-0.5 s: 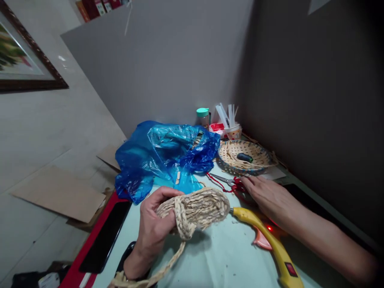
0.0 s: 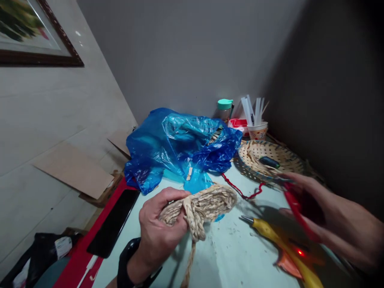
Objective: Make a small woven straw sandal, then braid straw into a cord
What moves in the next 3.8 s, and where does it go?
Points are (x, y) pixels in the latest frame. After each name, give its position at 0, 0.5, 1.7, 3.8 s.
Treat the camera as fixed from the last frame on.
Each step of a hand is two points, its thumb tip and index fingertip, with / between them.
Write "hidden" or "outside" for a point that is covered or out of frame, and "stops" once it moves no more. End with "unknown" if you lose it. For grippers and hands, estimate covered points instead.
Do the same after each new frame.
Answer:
small woven straw sandal: (199, 208) (217, 223) (226, 232) (238, 257)
red-handled scissors: (291, 200) hidden (276, 259) (278, 205)
left hand: (184, 209)/(190, 198) (200, 221)/(209, 212) (212, 234)/(218, 219) (220, 238)/(218, 229)

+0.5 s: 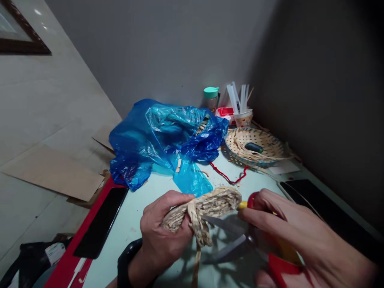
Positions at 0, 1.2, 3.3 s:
small woven straw sandal: (202, 210) (212, 217) (223, 239)
red-handled scissors: hidden (255, 236) (260, 186)
left hand: (186, 210)/(193, 200) (199, 221)/(203, 206) (206, 224)/(205, 215)

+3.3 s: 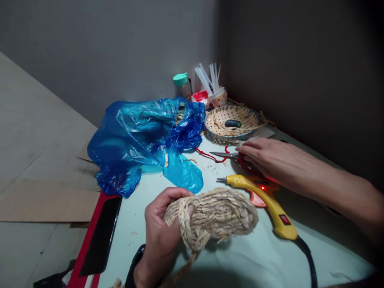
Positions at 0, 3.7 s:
small woven straw sandal: (210, 216) (199, 200)
left hand: (193, 207)/(191, 200) (193, 228)/(197, 219)

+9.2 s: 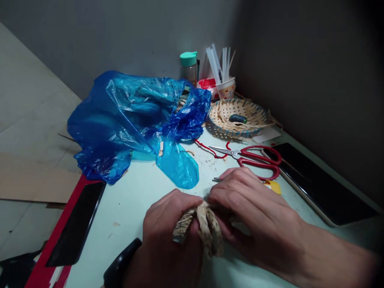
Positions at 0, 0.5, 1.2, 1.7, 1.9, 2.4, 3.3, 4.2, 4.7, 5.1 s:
small woven straw sandal: (203, 221) (207, 223) (203, 217) (207, 220) (210, 211) (205, 199) (207, 239) (203, 207) (203, 203) (202, 203)
left hand: (197, 214)/(205, 212) (199, 216)/(210, 214) (193, 211)/(198, 195) (194, 212)/(202, 200) (199, 207)/(203, 189) (194, 184)/(187, 166) (195, 193)/(200, 173) (196, 201)/(196, 164) (200, 206)/(196, 168) (197, 199)/(193, 167)
right hand: (214, 212)/(208, 211) (213, 216)/(219, 222) (218, 213)/(207, 203) (216, 216)/(210, 211) (219, 203)/(214, 195) (223, 196)/(209, 172) (215, 222)/(205, 219) (221, 194)/(215, 182) (238, 207)/(221, 209) (234, 246)/(239, 252)

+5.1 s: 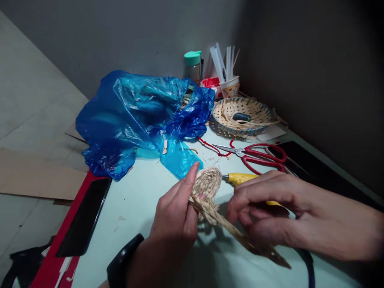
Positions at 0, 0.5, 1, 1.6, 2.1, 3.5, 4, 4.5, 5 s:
small woven straw sandal: (206, 197) (209, 201) (209, 206) (204, 198) (201, 194) (193, 199) (193, 197) (195, 187) (205, 185)
left hand: (202, 194)/(198, 162) (199, 196)/(198, 163) (204, 193)/(202, 168) (216, 197)/(198, 170) (217, 191)/(193, 165) (212, 188)/(191, 171) (204, 191)/(184, 170) (205, 190)/(192, 167) (184, 182)/(200, 168)
right hand: (240, 236)/(244, 243) (244, 219)/(240, 237) (237, 213)/(225, 221) (232, 186)/(224, 185) (226, 188)/(220, 186) (215, 192)/(210, 185) (209, 191)/(196, 179) (204, 177)/(202, 187) (213, 173)/(208, 180)

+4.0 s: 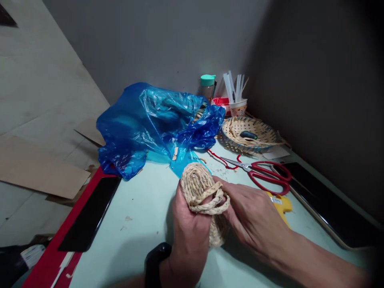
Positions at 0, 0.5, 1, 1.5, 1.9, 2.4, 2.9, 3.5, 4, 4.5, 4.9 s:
small woven straw sandal: (205, 202) (208, 193) (218, 191) (211, 202) (216, 207) (214, 211) (211, 211) (209, 212) (209, 213) (209, 209) (214, 209)
left hand: (215, 198)/(197, 176) (220, 195)/(205, 174) (201, 186)/(213, 176) (214, 191)/(211, 186) (205, 194)/(215, 186) (206, 195)/(218, 198) (201, 191)/(212, 197) (202, 192)/(208, 197) (201, 194)/(206, 199) (199, 189)/(205, 185) (210, 191)/(219, 187)
right hand: (223, 197)/(209, 185) (218, 184)/(214, 193) (225, 182)/(219, 188) (218, 196)/(207, 186) (217, 201)/(210, 199) (217, 204)/(207, 201) (222, 206)/(203, 197) (222, 216)/(203, 199) (222, 220)/(205, 201) (221, 214)/(202, 189) (222, 198)/(206, 172)

